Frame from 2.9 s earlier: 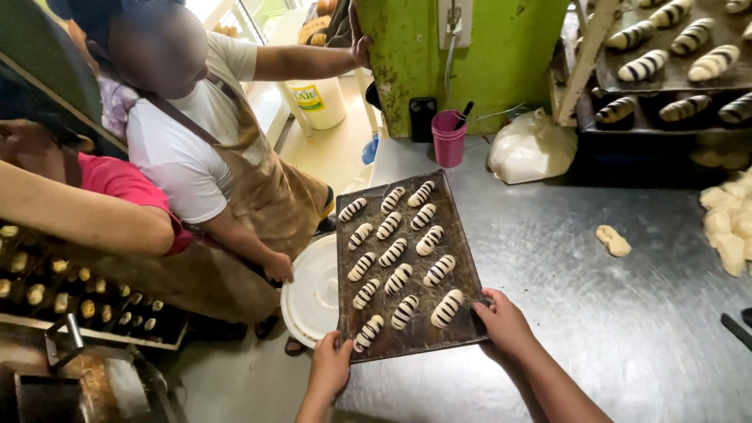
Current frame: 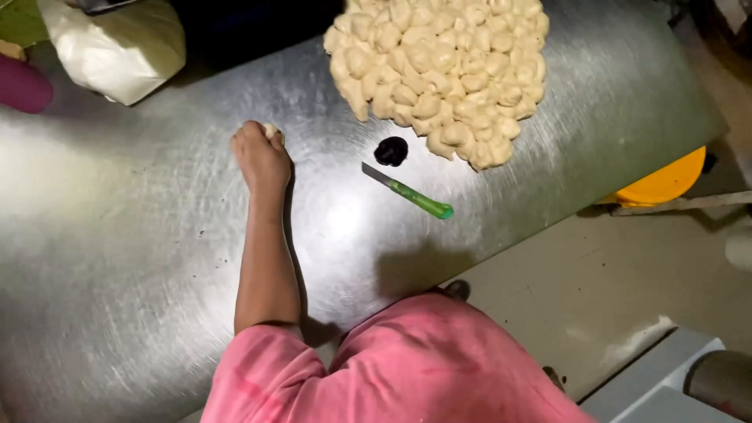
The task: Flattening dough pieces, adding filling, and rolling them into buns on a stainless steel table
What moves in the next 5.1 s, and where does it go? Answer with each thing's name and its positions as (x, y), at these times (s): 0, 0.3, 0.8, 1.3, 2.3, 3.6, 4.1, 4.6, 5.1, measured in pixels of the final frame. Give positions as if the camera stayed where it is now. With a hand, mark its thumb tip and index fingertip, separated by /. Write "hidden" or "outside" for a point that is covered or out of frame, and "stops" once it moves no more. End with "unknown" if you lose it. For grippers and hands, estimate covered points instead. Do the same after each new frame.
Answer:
lump of dark filling: (391, 150) (391, 150) (391, 150) (380, 149) (389, 153) (389, 153) (389, 153) (374, 150) (386, 142)
dough piece: (270, 133) (319, 159) (349, 242) (327, 225) (414, 250) (401, 237) (395, 241) (389, 245) (356, 194)
left hand: (273, 136)/(264, 137) (332, 156)/(323, 156) (380, 256)/(373, 240) (328, 234)/(315, 226) (430, 279)/(414, 248) (391, 258)/(401, 250) (334, 272)/(332, 268) (393, 249)/(383, 246) (370, 141)/(360, 131)
right hand: (534, 404)/(540, 398) (576, 295)/(567, 291) (453, 169)/(443, 155) (392, 150)/(392, 135) (432, 266)/(422, 260) (407, 246)/(399, 238) (327, 275)/(307, 236) (383, 165)/(382, 136) (418, 160)/(424, 160)

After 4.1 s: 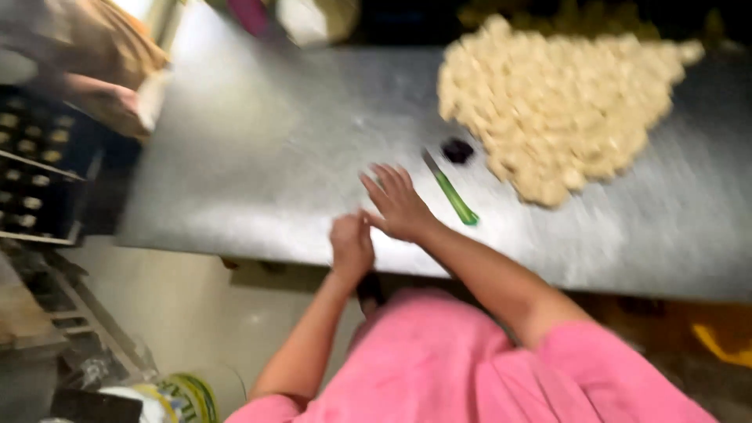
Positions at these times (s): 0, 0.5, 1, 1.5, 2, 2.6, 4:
dough piece: (430, 239) (424, 238) (420, 182) (416, 126) stops
dough piece: hidden hidden hidden hidden (401, 223) (403, 224) (435, 239)
left hand: (367, 223)/(367, 220) (424, 237)/(417, 231) (451, 139)/(446, 128) (576, 131)/(571, 124) (417, 240)/(412, 220) (403, 225)/(405, 219) (430, 238)/(432, 232)
right hand: (359, 216)/(360, 176) (456, 172)/(467, 147) (483, 171)/(490, 176) (604, 258)/(588, 246) (531, 201)/(528, 192) (462, 148)/(469, 157) (440, 246)/(429, 229)

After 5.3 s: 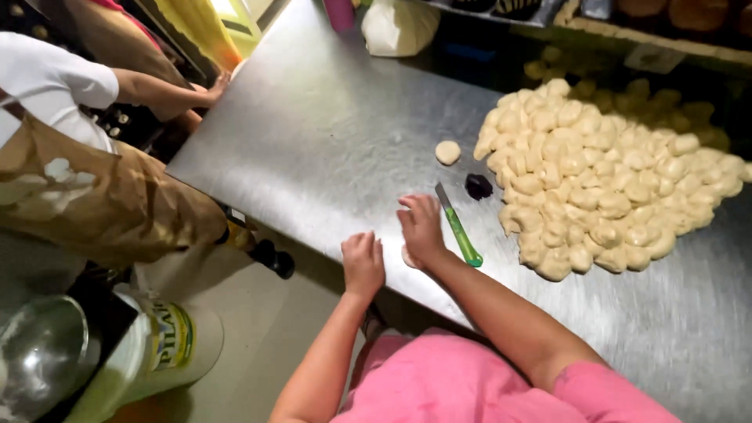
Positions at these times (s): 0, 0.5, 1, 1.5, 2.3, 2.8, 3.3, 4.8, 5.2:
lump of dark filling: (478, 186) (477, 181) (677, 346) (645, 362) (655, 359) (645, 349) stops
dough piece: (410, 255) (437, 229) (451, 200) (464, 172) stops
dough piece: hidden hidden hidden hidden hidden hidden (597, 345) (558, 327) (578, 337)
left hand: (380, 241)/(376, 232) (442, 226)/(438, 215) (490, 196)/(488, 190) (582, 307)/(587, 294) (617, 259)/(624, 247) (638, 339)/(637, 321) (612, 352)/(593, 360) (546, 329)/(543, 323) (583, 334)/(575, 330)
right hand: (399, 209)/(399, 201) (473, 197)/(480, 172) (671, 362)/(696, 360) (631, 370)/(657, 359) (666, 389)/(686, 373) outside (634, 374)/(626, 337) (555, 363)/(569, 326) (614, 323)/(616, 304)

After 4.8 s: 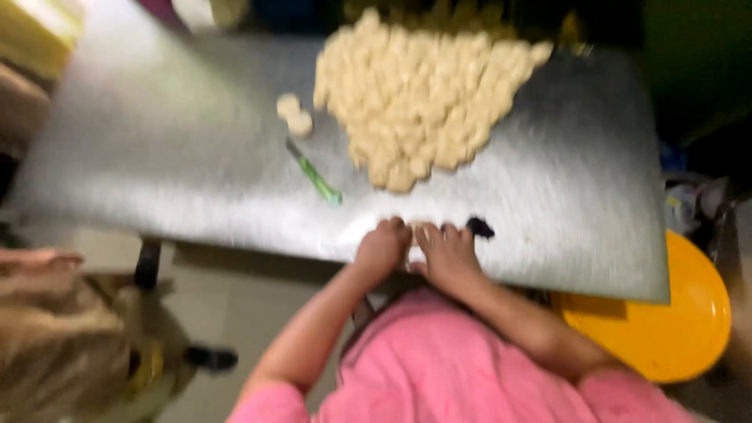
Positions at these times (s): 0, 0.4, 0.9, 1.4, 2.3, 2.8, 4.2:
green-handled knife: (313, 172) (313, 172) (304, 167) (531, 127) (613, 159) stops
dough piece: (416, 237) (429, 240) (320, 209) (322, 180) (324, 139) stops
dough piece: hidden hidden hidden hidden hidden (452, 173) (409, 237)
left hand: (406, 242)/(405, 238) (427, 235)/(423, 235) (298, 199)/(313, 199) (340, 157)/(338, 137) (482, 173)/(485, 153) (447, 158)/(453, 152) (400, 235)/(400, 234)
right hand: (413, 267)/(417, 232) (440, 216)/(439, 200) (316, 196)/(321, 165) (516, 153)/(529, 136) (554, 237)/(559, 224) (487, 238)/(506, 212) (410, 240)/(410, 240)

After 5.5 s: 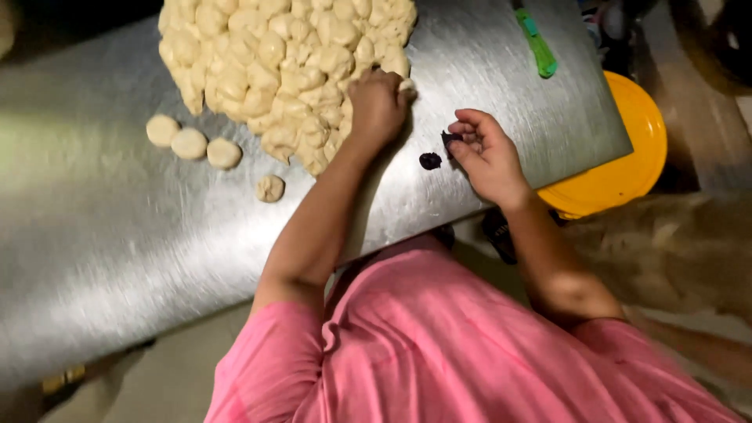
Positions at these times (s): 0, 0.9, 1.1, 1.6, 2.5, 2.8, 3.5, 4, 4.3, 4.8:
lump of dark filling: (430, 161) (430, 161) (430, 161) (430, 159) (473, 176) (434, 166) hidden hidden hidden hidden
dough piece: (405, 88) (397, 197) (395, 196) (403, 192) (164, 177) stops
dough piece: hidden hidden hidden hidden (386, 102) (441, 166) (393, 207) (393, 199) (381, 203) (381, 198)
left hand: (413, 95)/(405, 92) (383, 212)/(391, 210) (391, 209)/(377, 183) (410, 204)/(409, 190) (391, 107)/(385, 106) (435, 165)/(448, 150) (393, 214)/(394, 201) (385, 206)/(386, 195) (356, 206)/(355, 183) (275, 199)/(257, 200)
right hand: (452, 145)/(460, 113) (398, 209)/(389, 200) (410, 209)/(403, 181) (439, 170)/(429, 142) (465, 182)/(464, 167) (439, 176)/(445, 113) (400, 209)/(396, 203) (396, 205)/(397, 197) (368, 187)/(366, 163) (373, 195)/(378, 184)

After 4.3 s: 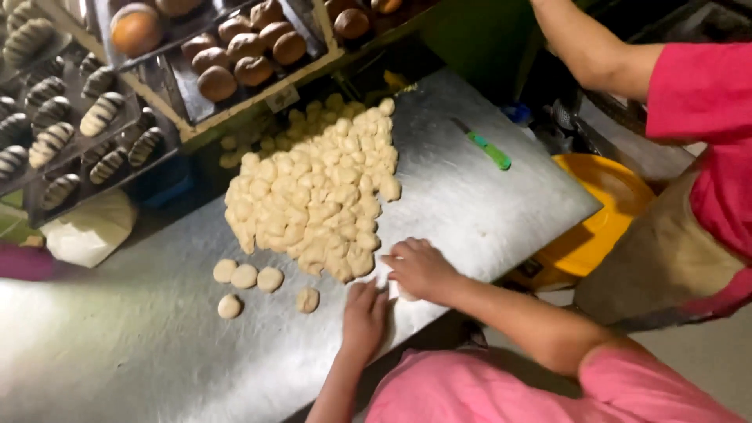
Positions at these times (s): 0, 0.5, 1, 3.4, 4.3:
left hand: (383, 297)/(379, 279) (316, 307)/(301, 310) (312, 309)/(294, 306) outside outside
right hand: (389, 279)/(384, 260) (395, 285)/(397, 275) (398, 289)/(395, 285) outside unknown

